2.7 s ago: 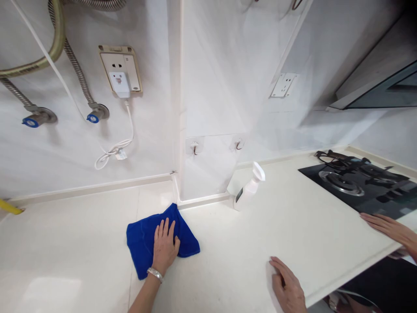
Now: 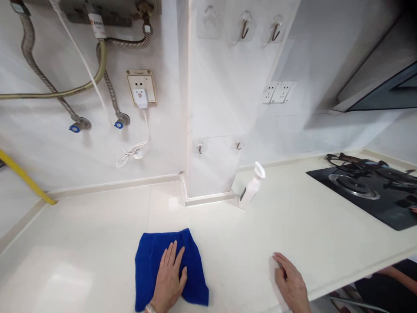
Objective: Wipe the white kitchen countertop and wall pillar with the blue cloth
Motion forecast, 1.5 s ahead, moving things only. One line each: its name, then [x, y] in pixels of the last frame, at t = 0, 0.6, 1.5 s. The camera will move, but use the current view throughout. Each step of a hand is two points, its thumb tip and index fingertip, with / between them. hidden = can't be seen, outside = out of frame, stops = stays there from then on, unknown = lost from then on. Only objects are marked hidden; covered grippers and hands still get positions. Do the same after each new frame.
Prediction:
blue cloth: [170, 268] [122, 260] [157, 207]
left hand: [181, 266]/[184, 247] [138, 248]/[137, 235] [169, 202]/[165, 194]

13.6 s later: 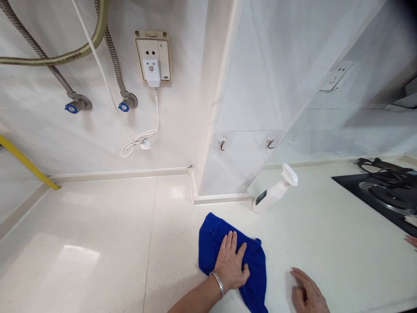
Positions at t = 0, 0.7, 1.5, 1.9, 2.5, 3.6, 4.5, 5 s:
blue cloth: [232, 256] [232, 242] [210, 226] [182, 227] [143, 244] [135, 283] [157, 281] [168, 250]
left hand: [251, 268]/[247, 244] [245, 249]/[245, 232] [218, 226]/[220, 214] [191, 225]/[192, 213] [155, 237]/[154, 224] [151, 277]/[146, 257] [171, 273]/[168, 251] [179, 246]/[179, 228]

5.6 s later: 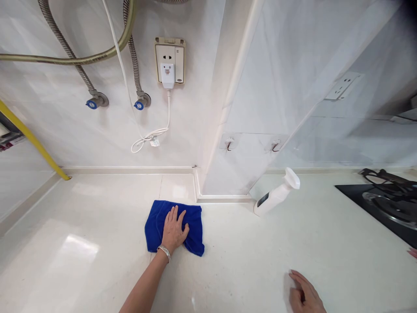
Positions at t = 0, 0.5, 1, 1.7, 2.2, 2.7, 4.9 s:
blue cloth: [174, 227] [174, 223] [175, 222] [175, 216] [166, 225] [119, 250] [144, 229]
left hand: [185, 224]/[185, 211] [185, 220]/[185, 208] [185, 220]/[186, 208] [186, 213]/[186, 203] [176, 223]/[176, 212] [133, 241]/[132, 228] [157, 223]/[150, 211]

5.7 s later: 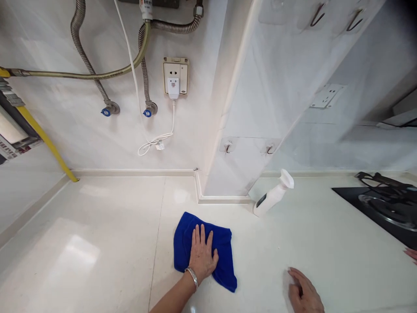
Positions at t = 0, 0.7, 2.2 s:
left hand: [215, 250]/[212, 231] [170, 233]/[167, 221] [173, 236]/[165, 223]

